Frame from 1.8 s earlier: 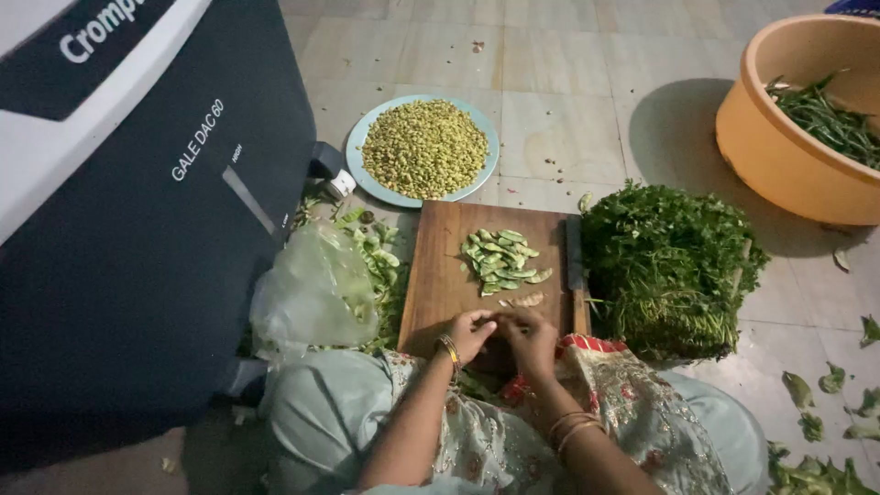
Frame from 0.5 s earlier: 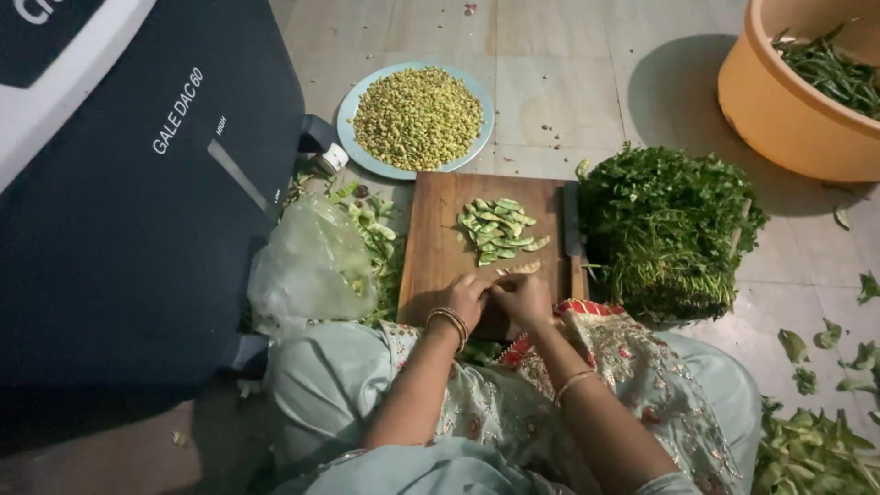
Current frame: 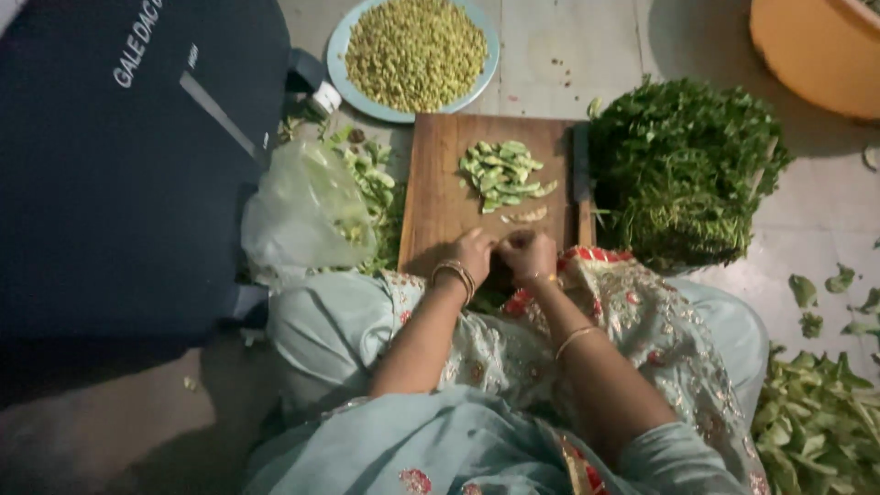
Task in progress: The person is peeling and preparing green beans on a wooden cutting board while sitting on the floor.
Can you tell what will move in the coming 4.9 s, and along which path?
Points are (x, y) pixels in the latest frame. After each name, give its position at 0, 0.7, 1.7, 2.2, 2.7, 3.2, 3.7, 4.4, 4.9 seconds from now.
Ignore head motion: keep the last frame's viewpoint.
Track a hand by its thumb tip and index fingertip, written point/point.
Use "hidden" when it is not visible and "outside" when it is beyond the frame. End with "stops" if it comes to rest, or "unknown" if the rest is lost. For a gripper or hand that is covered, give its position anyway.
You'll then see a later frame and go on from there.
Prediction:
small pale green bean pod: (496, 241) (451, 216) (460, 219) (461, 218) (472, 220) (501, 245) (499, 250) (509, 250) (510, 245)
left hand: (488, 245)/(493, 240) (445, 205)/(441, 204) (454, 206)/(450, 205) (454, 206)/(450, 205) (469, 209)/(467, 208) (496, 237)/(495, 228) (493, 250)/(497, 245) (500, 247)/(504, 245) (502, 248)/(505, 245)
right hand: (502, 241)/(508, 241) (506, 274)/(519, 273) (661, 205)/(652, 173) (646, 168)/(642, 144) (607, 110)/(602, 94) (510, 244)/(498, 241) (506, 255)/(502, 248) (511, 249)/(506, 248) (512, 248)/(514, 246)

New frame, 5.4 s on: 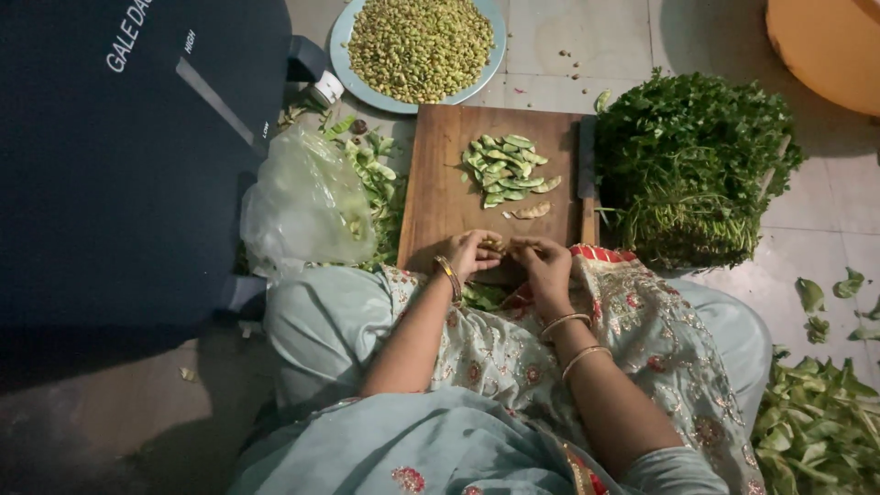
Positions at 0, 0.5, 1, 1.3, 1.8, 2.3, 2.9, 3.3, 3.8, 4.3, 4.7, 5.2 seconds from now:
dry tan bean pod: (531, 212) (531, 212) (531, 212) (531, 212) hidden hidden (532, 235) (510, 239) (511, 245) (542, 230) (512, 246) (512, 244)
left hand: (485, 233)/(494, 234) (493, 241)/(493, 234) (481, 236)/(493, 237) (490, 239)/(495, 238) (429, 212)/(434, 216) (492, 238)/(492, 218) (514, 286)/(504, 282) (506, 237)/(504, 239) (499, 236)/(498, 240) (503, 278)/(505, 270) (508, 240)/(509, 238) (509, 241)/(507, 246)
right hand: (522, 249)/(515, 241) (533, 242)/(526, 245) (512, 249)/(510, 241) (517, 247)/(515, 235) (523, 244)/(520, 222) (497, 287)/(492, 277) (551, 238)/(551, 230) (523, 246)/(518, 236) (515, 253)/(516, 244) (546, 227)/(539, 220) (514, 250)/(513, 243) (514, 251)/(510, 245)

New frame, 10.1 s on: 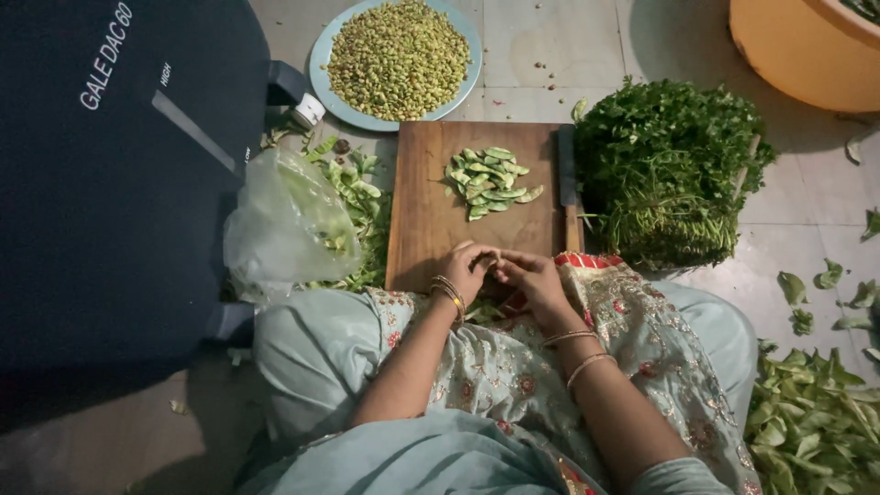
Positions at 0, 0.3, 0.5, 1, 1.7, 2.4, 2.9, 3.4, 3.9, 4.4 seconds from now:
left hand: (491, 258)/(493, 253) (488, 253)/(487, 257) (500, 264)/(500, 258) (485, 263)/(485, 263) (488, 259)/(485, 256) (486, 262)/(482, 259) (477, 251)/(476, 254) (490, 261)/(492, 256) (473, 249)/(476, 255) (492, 254)/(490, 264)
right hand: (502, 263)/(497, 252) (498, 263)/(495, 268) (502, 262)/(497, 264) (497, 261)/(500, 255) (496, 265)/(492, 258) (491, 269)/(485, 265) (510, 252)/(509, 237) (503, 257)/(498, 249) (508, 258)/(503, 246) (500, 265)/(497, 255)

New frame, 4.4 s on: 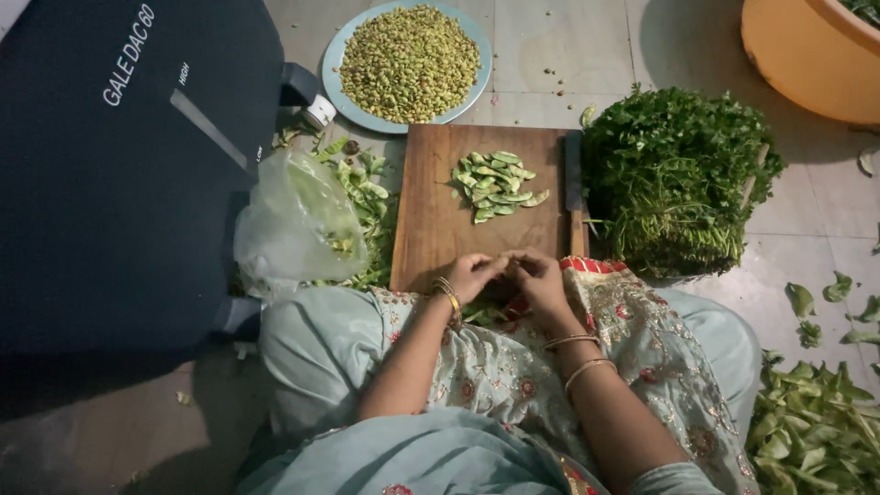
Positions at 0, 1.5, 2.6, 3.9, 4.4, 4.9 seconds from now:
dry tan bean pod: (507, 257) (512, 260) (507, 261) (510, 272) (493, 269) (497, 264)
left hand: (500, 257)/(497, 267) (492, 271)/(501, 272) (503, 263)/(498, 263) (505, 261)/(505, 269) (430, 236)/(440, 241) (372, 84)/(384, 89)
right hand: (508, 268)/(505, 258) (532, 252)/(533, 239) (514, 260)/(516, 247) (516, 263)/(515, 252) (518, 265)/(516, 260) (523, 272)/(521, 266)

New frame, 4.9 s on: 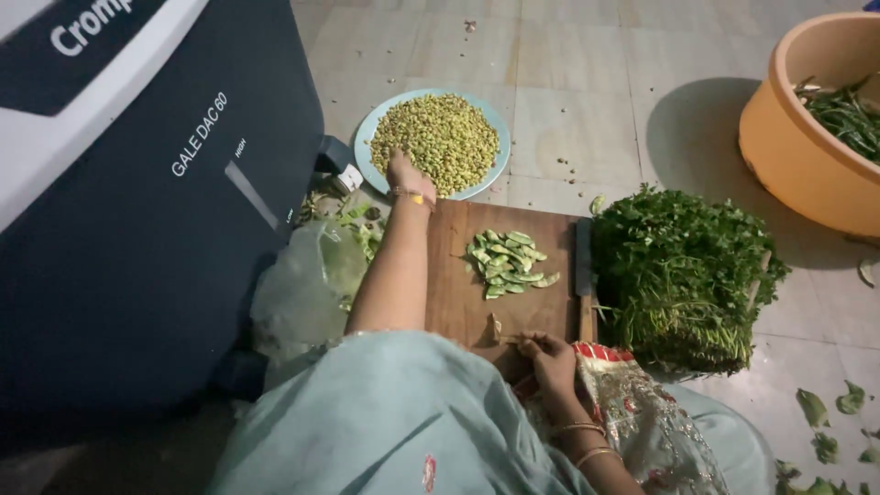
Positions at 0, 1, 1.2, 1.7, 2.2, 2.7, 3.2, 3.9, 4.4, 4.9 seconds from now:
dry tan bean pod: (500, 331) (492, 367) hidden hidden hidden hidden hidden hidden hidden hidden
flat green bean pod: hidden hidden (490, 287) (493, 293) (498, 314) (522, 333) (530, 340) (510, 337) (506, 332) (503, 330)
left hand: (392, 149)/(402, 153) (496, 298)/(492, 290) (481, 294)/(480, 292) (503, 298)/(485, 291) (483, 310)/(476, 310) (488, 323)/(489, 329) (448, 296)/(448, 301) (496, 331)/(499, 325) stops
right hand: (526, 343)/(524, 335) (504, 374)/(495, 372) (516, 346)/(513, 338) (514, 354)/(505, 349) (518, 334)/(519, 320) (509, 338)/(508, 332) (521, 335)/(525, 330) (506, 340)/(510, 333) (502, 343)/(498, 336) (506, 343)/(510, 324)

